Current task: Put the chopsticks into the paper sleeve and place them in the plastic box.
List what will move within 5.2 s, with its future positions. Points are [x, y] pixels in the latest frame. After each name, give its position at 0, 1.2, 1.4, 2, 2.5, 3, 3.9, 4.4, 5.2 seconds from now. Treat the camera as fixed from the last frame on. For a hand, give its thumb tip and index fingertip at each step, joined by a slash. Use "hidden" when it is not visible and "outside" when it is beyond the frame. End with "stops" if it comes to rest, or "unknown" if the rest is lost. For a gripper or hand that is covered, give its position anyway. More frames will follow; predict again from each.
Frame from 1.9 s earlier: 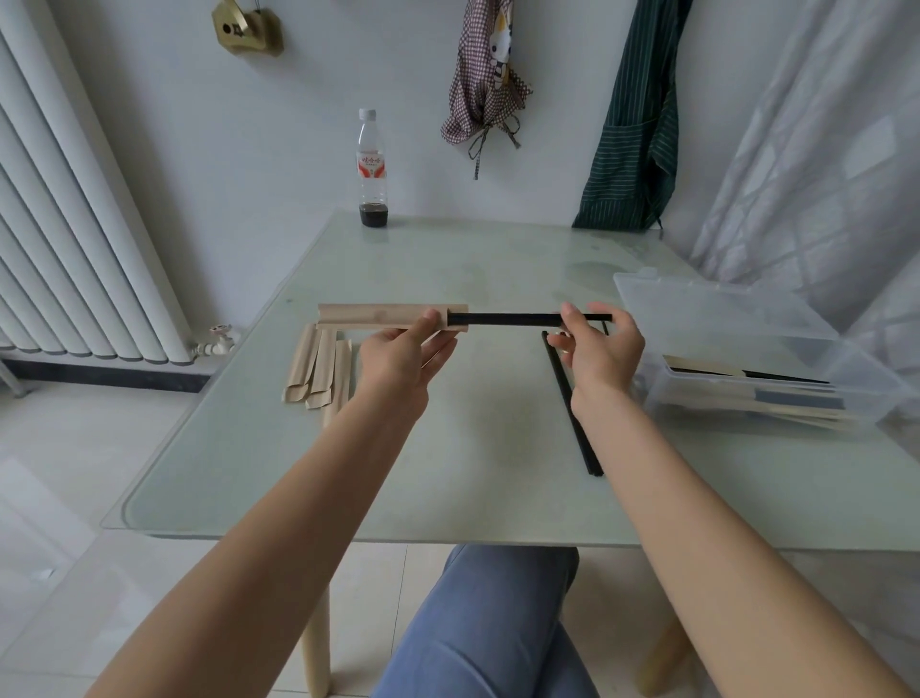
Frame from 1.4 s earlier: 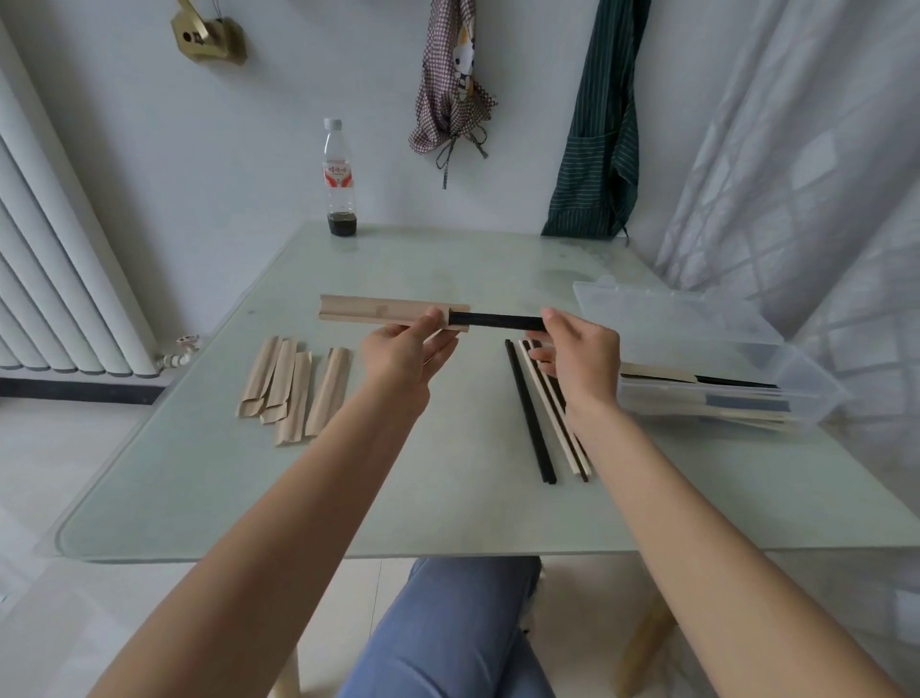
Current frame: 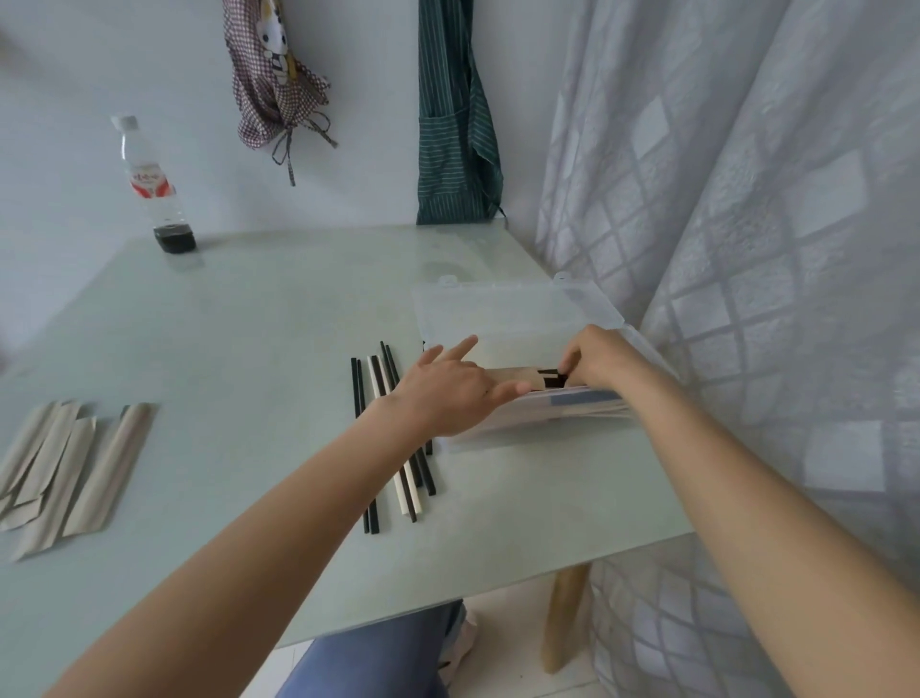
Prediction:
brown paper sleeve: [109, 468] [109, 468] [109, 468] [109, 468] [120, 472] [103, 428] [81, 446] [77, 451] [91, 451]
black chopstick: [359, 443] [359, 443] [347, 447] [221, 419] [183, 399] [254, 329] [266, 333] [269, 345] [243, 386]
left hand: [523, 382]/[503, 388] [353, 434]/[323, 396] [355, 430]/[329, 416] [238, 408]/[240, 433] [144, 430]/[116, 437] [165, 404]/[156, 399] [180, 417]/[160, 421] [168, 414]/[176, 423] [171, 418]/[179, 429]
right hand: [580, 378]/[561, 376] [367, 447]/[374, 405] [361, 448]/[372, 423] [225, 427]/[231, 461] [189, 418]/[175, 442] [238, 352]/[215, 369] [245, 359]/[218, 373] [223, 373]/[200, 384] [266, 361]/[248, 378]

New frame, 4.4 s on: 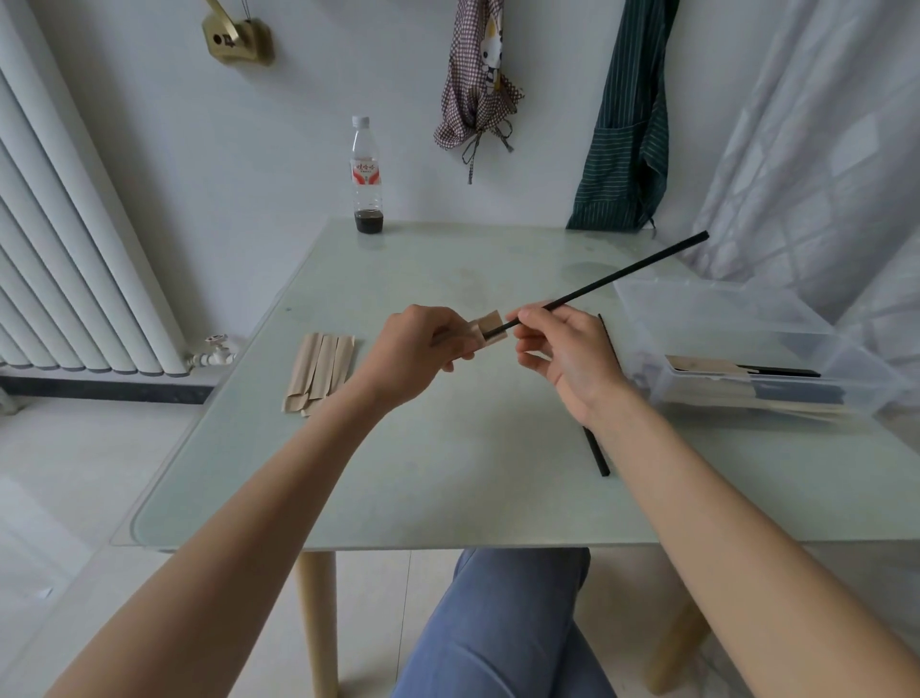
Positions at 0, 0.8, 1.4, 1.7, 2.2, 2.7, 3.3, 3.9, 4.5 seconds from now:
brown paper sleeve: [424, 353] [431, 355] [450, 362] [443, 368] [430, 362] [389, 360] [395, 359] [411, 355] [409, 357]
black chopstick: [592, 286] [549, 321] [510, 343] [493, 346] [479, 337] [428, 331] [457, 344] [473, 345] [473, 348]
black chopstick: [585, 429] [585, 429] [585, 429] [585, 429] [561, 393] [551, 362] [578, 334] [551, 337] [512, 346]
left hand: [470, 339]/[473, 348] [469, 344]/[474, 353] [487, 346]/[492, 356] [475, 351]/[477, 361] [464, 342]/[465, 357] [408, 340]/[422, 348] [430, 346]/[442, 357] [453, 347]/[466, 354] [457, 348]/[465, 352]
right hand: [520, 312]/[510, 316] [550, 307]/[542, 317] [561, 306]/[543, 326] [574, 370]/[573, 372] [559, 385]/[555, 394] [516, 355]/[516, 364] [529, 330]/[521, 326] [507, 335]/[498, 331] [512, 335]/[509, 330]

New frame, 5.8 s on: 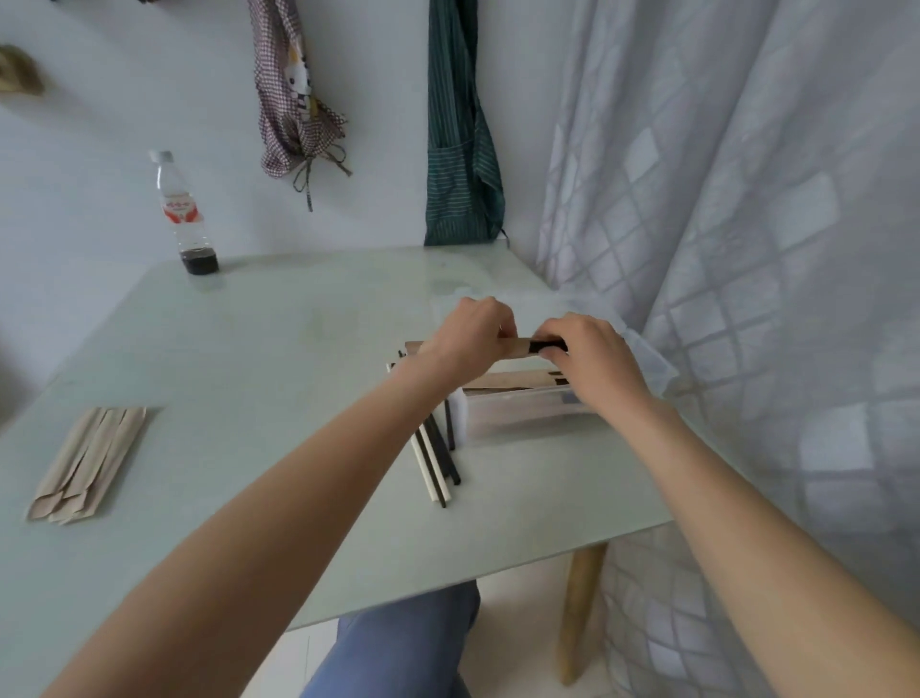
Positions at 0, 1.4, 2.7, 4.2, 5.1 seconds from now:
brown paper sleeve: [470, 348] [507, 384] stops
black chopstick: [529, 344] [559, 378] stops
black chopstick: [530, 348] [557, 382] stops
brown paper sleeve: [111, 462] [111, 462] [111, 462] [115, 452] [131, 399]
light wooden chopstick: [417, 446] [400, 436] [235, 428] [264, 438] [259, 421]
left hand: [515, 339]/[507, 344] [362, 435]/[405, 397] [119, 462]/[112, 442] [109, 430]/[127, 423] [145, 379]/[148, 374]
right hand: [544, 345]/[530, 340] [420, 446]/[423, 441] [241, 428]/[243, 441] [273, 435]/[257, 441] [263, 413]/[252, 430]

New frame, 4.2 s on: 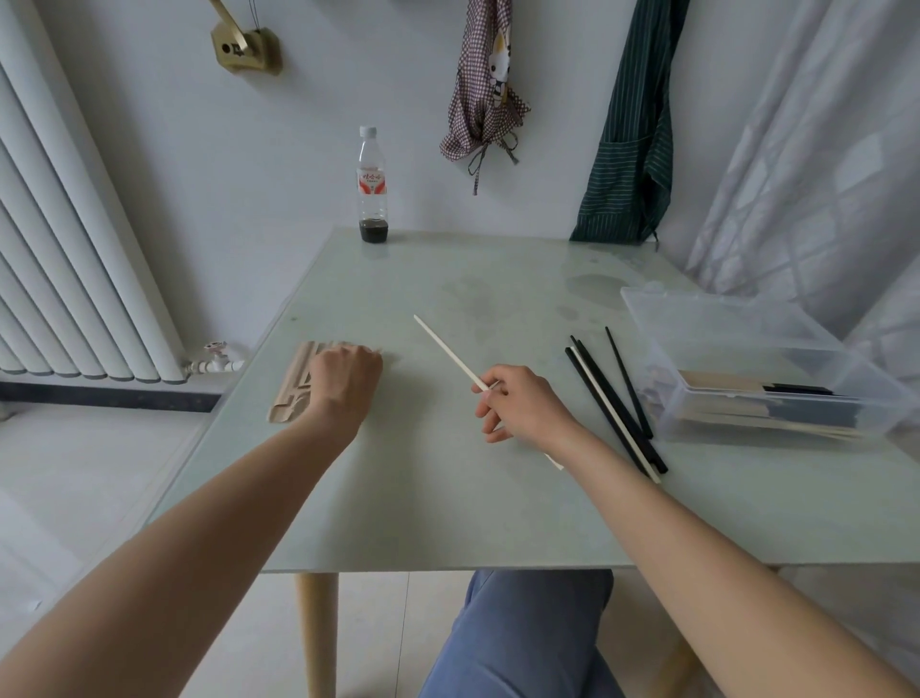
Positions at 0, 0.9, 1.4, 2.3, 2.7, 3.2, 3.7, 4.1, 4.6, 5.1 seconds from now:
brown paper sleeve: [349, 381] [382, 336] [405, 328] [406, 354] [411, 352] [422, 350] [440, 358] [441, 363] [438, 356] [409, 330]
light wooden chopstick: [487, 391] [499, 373] [530, 360] [565, 358] [539, 359] [506, 357] [502, 363] [492, 363] [488, 354] [453, 315]
light wooden chopstick: [614, 412] [614, 412] [614, 412] [614, 412] [614, 412] [614, 412] [614, 412] [614, 412] [615, 414] [591, 390]
left hand: [347, 362]/[354, 359] [387, 322]/[398, 317] [426, 313]/[426, 323] [443, 352]/[446, 362] [446, 354]/[455, 362] [462, 348]/[468, 358] [475, 356]/[478, 367] [471, 357]/[477, 368] [470, 347]/[471, 360] [427, 319]/[437, 332]
right hand: [494, 390]/[476, 393] [497, 367]/[487, 381] [523, 346]/[511, 360] [526, 344]/[527, 360] [521, 345]/[524, 358] [514, 352]/[517, 359] [517, 355]/[519, 368] [609, 379]/[599, 377] [602, 390]/[603, 391] [539, 368]/[539, 380]

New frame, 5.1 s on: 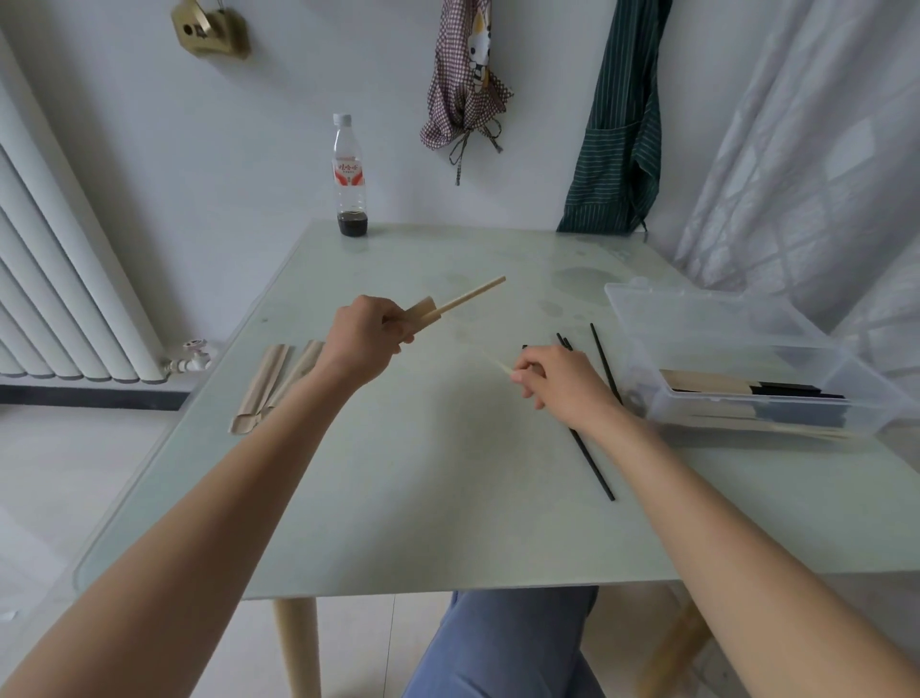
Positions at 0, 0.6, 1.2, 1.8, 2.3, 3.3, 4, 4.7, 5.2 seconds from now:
brown paper sleeve: [378, 334] [355, 352] [385, 352] [420, 347] [462, 335] [721, 354] [705, 382] stops
light wooden chopstick: [425, 317] [420, 340] [448, 346] [483, 344] [526, 337] [767, 362] [740, 386] stops
light wooden chopstick: [568, 397] [561, 335] [538, 346] [537, 348] [531, 343] [767, 366] [739, 389] stops
black chopstick: [572, 430] [572, 430] [572, 430] [572, 430] [572, 430] [572, 430] [572, 430] [527, 425] [418, 365]
left hand: [398, 321]/[409, 335] [402, 335]/[404, 356] [424, 341]/[439, 351] [457, 334]/[469, 350] [495, 327]/[504, 343] [753, 349]/[746, 355] [618, 326]/[636, 321] [482, 395]/[502, 385] [301, 377]/[296, 360]
right hand: [517, 371]/[517, 383] [512, 323]/[506, 329] [500, 334]/[493, 335] [516, 337]/[515, 339] [595, 330]/[586, 333] [805, 359]/[773, 352] [725, 341]/[706, 327] [540, 421]/[540, 429] [410, 392]/[411, 381]

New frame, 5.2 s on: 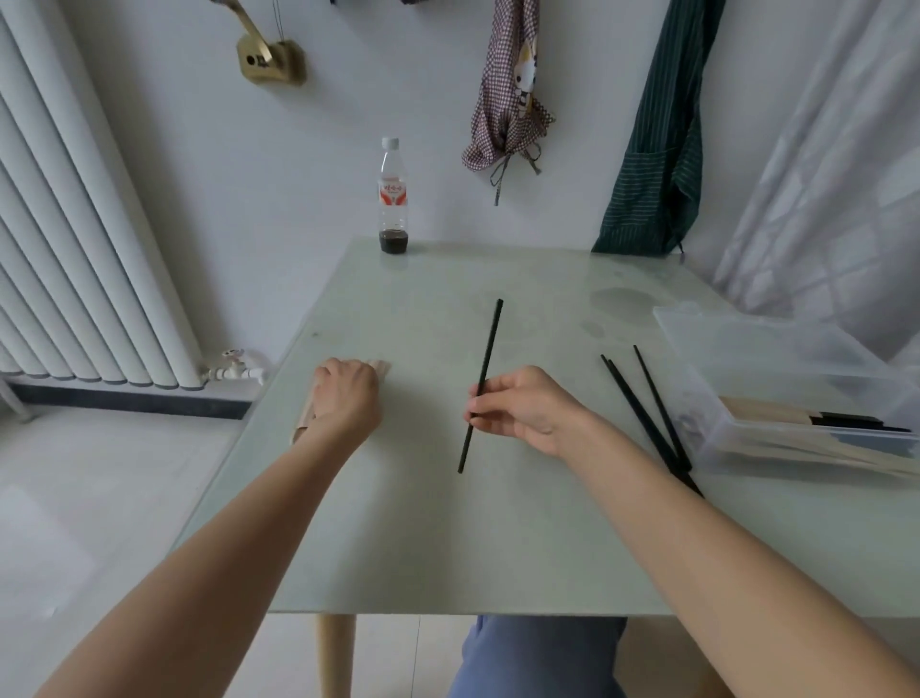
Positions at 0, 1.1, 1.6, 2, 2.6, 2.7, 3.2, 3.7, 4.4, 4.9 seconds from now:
brown paper sleeve: [359, 393] [432, 340] [456, 329] [469, 332] [453, 338] [475, 342] [480, 336] [493, 343] [444, 350] [421, 343]
black chopstick: [480, 386] [604, 348] [630, 348] [618, 366] [540, 355] [532, 355] [526, 370] [530, 381] [491, 376] [473, 363]
black chopstick: [661, 406] [661, 406] [661, 406] [661, 406] [661, 406] [661, 406] [661, 406] [645, 406] [590, 382] [587, 396]
left hand: [355, 392]/[349, 375] [453, 335]/[462, 316] [486, 340]/[510, 325] [507, 336]/[508, 341] [496, 340]/[498, 347] [518, 345]/[520, 352] [521, 352]/[520, 354] [528, 362]/[525, 362] [486, 361]/[487, 366] [453, 350]/[461, 358]
right hand: [468, 411]/[471, 401] [532, 348]/[543, 348] [544, 342]/[558, 343] [534, 348]/[550, 350] [572, 351]/[570, 355] [556, 353]/[556, 355] [629, 368]/[621, 382] [648, 426]/[641, 401] [594, 383]/[581, 385] [583, 392]/[580, 409]

